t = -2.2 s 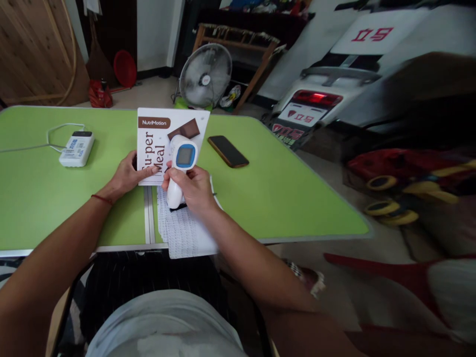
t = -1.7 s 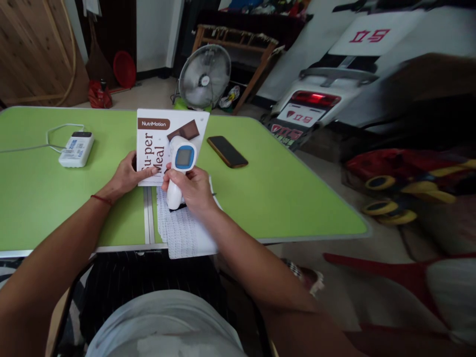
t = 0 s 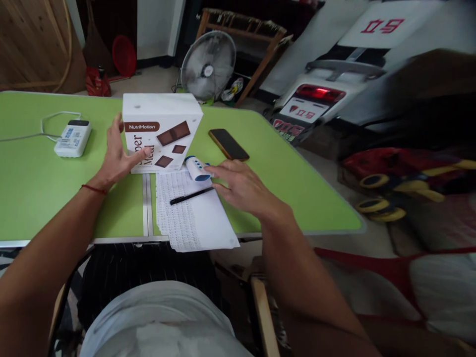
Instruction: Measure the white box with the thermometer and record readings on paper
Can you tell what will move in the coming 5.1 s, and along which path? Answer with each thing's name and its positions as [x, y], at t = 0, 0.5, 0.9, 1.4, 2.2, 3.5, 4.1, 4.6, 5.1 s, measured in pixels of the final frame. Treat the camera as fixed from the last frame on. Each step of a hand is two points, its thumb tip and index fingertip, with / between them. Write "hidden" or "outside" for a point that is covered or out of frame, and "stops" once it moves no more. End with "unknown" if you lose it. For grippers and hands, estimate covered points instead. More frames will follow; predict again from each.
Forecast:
black pen: [192, 195] [207, 178] [208, 167] [204, 173] stops
left hand: [149, 153]/[131, 121] [167, 173]/[161, 176] [161, 196]/[163, 182] stops
right hand: [214, 183]/[201, 172] [212, 184]/[209, 184] [177, 173]/[177, 172] [176, 177]/[179, 179] [174, 178]/[177, 180] [176, 178]/[179, 179] [178, 177]/[180, 178] [178, 177]/[181, 178] [176, 178]/[178, 179]

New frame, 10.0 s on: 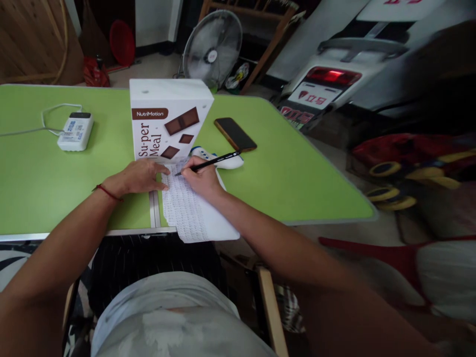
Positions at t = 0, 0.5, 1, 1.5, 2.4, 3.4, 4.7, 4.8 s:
left hand: [165, 188]/[167, 176] [165, 189]/[168, 175] [165, 189]/[168, 176] [165, 189]/[169, 182] stops

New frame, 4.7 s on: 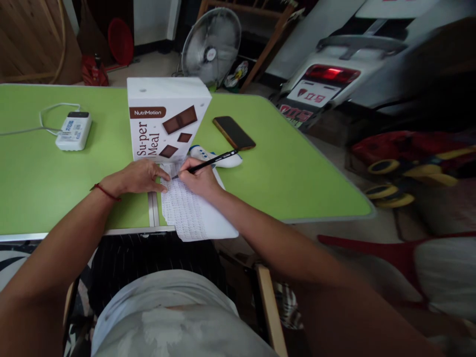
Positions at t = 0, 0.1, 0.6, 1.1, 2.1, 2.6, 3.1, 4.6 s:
white NutriMotion box: [167, 117] [167, 117] [167, 117] [167, 117] [167, 117] [167, 117] hidden [170, 127]
white and blue infrared thermometer: [213, 157] [213, 157] [213, 157] [213, 157] [213, 157] [213, 157] [206, 159] [189, 148]
black pen: [205, 164] [205, 164] [205, 164] [206, 163] [211, 166] [195, 185] [172, 195] [172, 195]
left hand: [164, 191]/[168, 184] [164, 191]/[168, 184] [164, 191]/[168, 184] [164, 191]/[168, 185] [165, 189]/[167, 185] [141, 121]/[123, 122] unknown
right hand: [178, 174]/[183, 175] [178, 173]/[183, 175] [179, 173]/[184, 175] [179, 173]/[185, 175] [185, 168]/[185, 169] [216, 178]/[211, 184] [218, 169]/[203, 154] [166, 156]/[170, 161]

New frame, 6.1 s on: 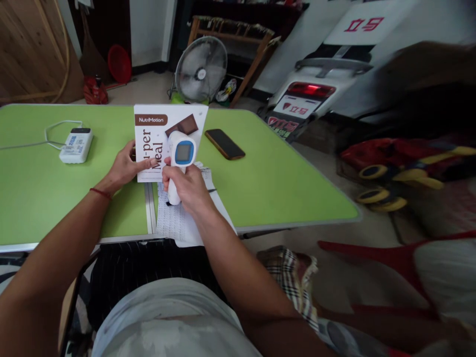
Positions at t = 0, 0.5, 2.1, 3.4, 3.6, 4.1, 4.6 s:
white NutriMotion box: [168, 142] [167, 141] [152, 131] stops
white and blue infrared thermometer: [178, 164] [178, 165] [203, 167] [199, 166] [203, 167] stops
black pen: [169, 203] [169, 203] [169, 203] [169, 203] [192, 191] [196, 163] [195, 170]
left hand: [159, 163]/[149, 148] [156, 160]/[147, 144] [144, 151]/[128, 127] [169, 204]/[169, 182] [171, 206]/[170, 180] [175, 209]/[168, 173] [165, 203]/[165, 187]
right hand: [160, 169]/[164, 168] [158, 169]/[162, 170] [203, 178]/[194, 163] [205, 175]/[197, 168] [207, 190]/[202, 192] [181, 161]/[182, 161] [175, 171]/[178, 169]

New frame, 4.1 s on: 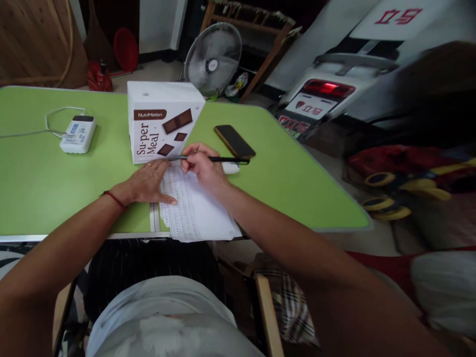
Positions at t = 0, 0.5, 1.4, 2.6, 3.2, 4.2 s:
black pen: [210, 159] [207, 166] [204, 164] stops
left hand: [178, 205]/[173, 167] [168, 198]/[168, 182] [164, 189]/[166, 178] stops
right hand: [188, 156]/[189, 155] [181, 166]/[184, 164] [178, 169]/[180, 170] stops

